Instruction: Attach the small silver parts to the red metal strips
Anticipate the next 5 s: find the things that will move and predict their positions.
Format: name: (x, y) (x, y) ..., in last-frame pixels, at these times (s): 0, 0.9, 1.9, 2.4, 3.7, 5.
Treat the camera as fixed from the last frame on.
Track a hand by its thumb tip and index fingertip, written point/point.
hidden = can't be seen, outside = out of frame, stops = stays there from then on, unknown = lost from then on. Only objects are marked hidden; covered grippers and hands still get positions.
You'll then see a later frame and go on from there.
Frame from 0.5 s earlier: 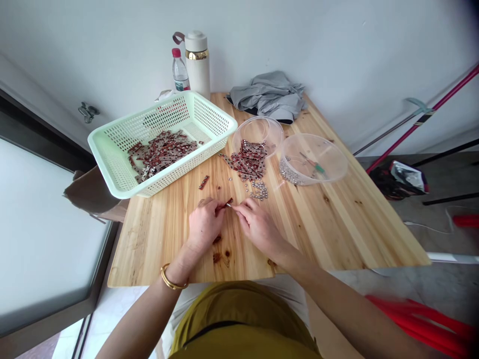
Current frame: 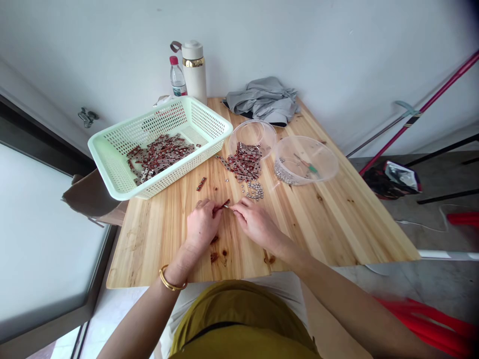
red-handled metal tweezers: (231, 209) (266, 197) (224, 200) (220, 205) (227, 212) (228, 210)
right hand: (237, 210)/(228, 210) (261, 199)/(258, 199) (224, 202)/(225, 206) (224, 207)/(225, 212) (232, 215)/(224, 212) (233, 214)/(224, 212)

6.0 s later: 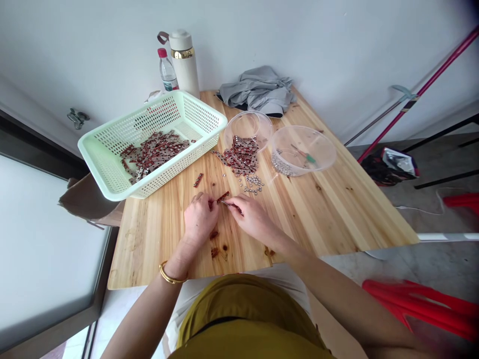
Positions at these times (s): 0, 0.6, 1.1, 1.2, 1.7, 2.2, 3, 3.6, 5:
red-handled metal tweezers: (228, 203) (223, 204) (248, 205) (254, 204) (275, 196) (255, 190) (254, 197) (251, 200) (245, 202)
red metal strip: (198, 179) (198, 179) (198, 179) (198, 179) (209, 197) (225, 208) (225, 207) (225, 207) (222, 201)
left hand: (212, 203)/(213, 206) (212, 202)/(213, 205) (158, 154)/(161, 143) (180, 169)/(192, 155) (207, 196)/(209, 198) (220, 209)/(220, 210) (222, 209)/(220, 210) (222, 209)/(221, 210) (222, 204)/(221, 205)
right hand: (231, 205)/(223, 204) (235, 212)/(224, 210) (249, 206)/(240, 202) (255, 204)/(246, 200) (270, 196)/(267, 195) (257, 191)/(255, 192) (257, 197)/(254, 200) (253, 200)/(254, 206) (247, 205)/(240, 199)

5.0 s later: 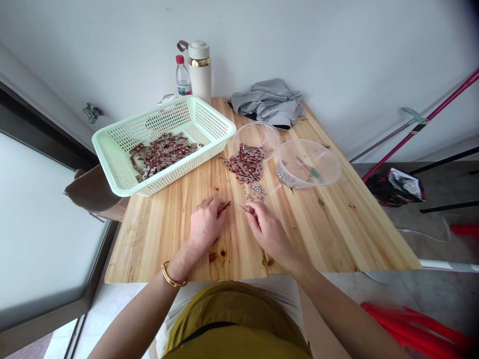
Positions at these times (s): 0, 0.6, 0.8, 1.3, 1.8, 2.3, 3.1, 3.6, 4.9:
red-handled metal tweezers: (247, 209) (237, 208) (238, 208) (244, 206) (254, 198) (243, 202) (224, 210) (235, 209) (256, 189)
right hand: (249, 213)/(243, 206) (243, 212)/(236, 210) (242, 211)/(235, 211) (247, 208)/(241, 206) (258, 199)/(253, 203) (241, 203)/(241, 208) (233, 210)/(224, 209) (240, 211)/(235, 212) (257, 190)/(255, 192)

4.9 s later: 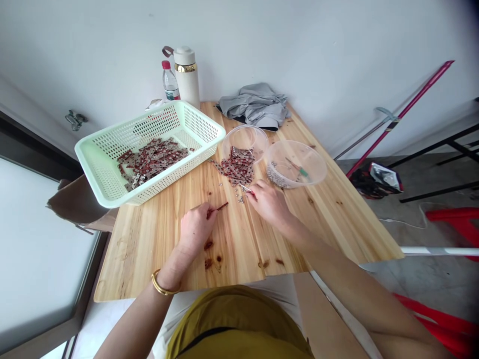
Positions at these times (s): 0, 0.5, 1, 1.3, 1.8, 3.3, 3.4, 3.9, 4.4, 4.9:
red-handled metal tweezers: (249, 191) (245, 188) (217, 204) (215, 208) (222, 214) (241, 217) (244, 220) (275, 205) (274, 201) (274, 207)
red metal strip: (220, 207) (220, 207) (214, 208) (215, 211) (219, 206) (171, 171) hidden hidden hidden hidden
left hand: (215, 211)/(213, 215) (214, 211)/(214, 213) (209, 211)/(216, 209) (209, 211)/(213, 211) (210, 211)/(210, 213) (162, 178)/(172, 178) (139, 154)/(147, 147) (247, 175)/(257, 162) (212, 183)/(216, 180) (175, 172)/(182, 174)
right hand: (249, 192)/(248, 194) (244, 192)/(245, 195) (221, 207)/(220, 210) (219, 208)/(218, 213) (228, 218)/(219, 215) (243, 222)/(235, 215) (250, 226)/(242, 220) (273, 207)/(267, 204) (271, 201)/(265, 199) (268, 208)/(263, 204)

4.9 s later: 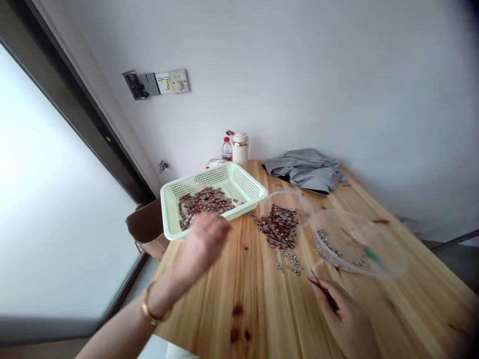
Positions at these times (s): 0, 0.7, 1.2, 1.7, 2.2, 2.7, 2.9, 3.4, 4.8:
red-handled metal tweezers: (323, 288) (315, 270) (293, 248) (318, 271) (333, 281) (305, 192) (304, 198) (287, 229) (365, 193)
small clear plastic tub: (287, 210) (287, 210) (287, 210) (287, 210) (287, 210) (286, 206) (285, 210) (281, 211) (302, 198)
pile of red metal strips: (279, 226) (279, 226) (279, 226) (280, 224) (279, 222) (274, 227) (273, 228) (271, 237) (253, 237)
left hand: (224, 224)/(228, 226) (271, 246)/(276, 248) (283, 255)/(289, 253) (279, 241)/(288, 238) (289, 238)/(293, 230) (258, 237)/(261, 226) (261, 227)/(258, 216) (262, 250)/(260, 229) (247, 254)/(250, 253)
right hand: (314, 286)/(309, 279) (313, 267)/(303, 262) (298, 252)/(288, 248) (319, 273)/(309, 270) (329, 279)/(318, 274) (304, 201)/(307, 194) (307, 203)/(305, 200) (301, 233)/(295, 236) (346, 197)/(343, 198)

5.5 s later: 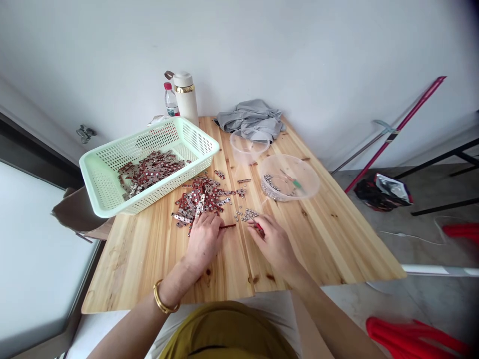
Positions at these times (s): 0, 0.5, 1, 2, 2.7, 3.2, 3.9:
red-handled metal tweezers: (256, 226) (230, 217) (233, 215) (235, 238) (243, 227) stops
right hand: (251, 226)/(248, 224) (244, 221)/(239, 223) (239, 219)/(238, 220) (243, 239)/(233, 227) (247, 234)/(237, 224) stops

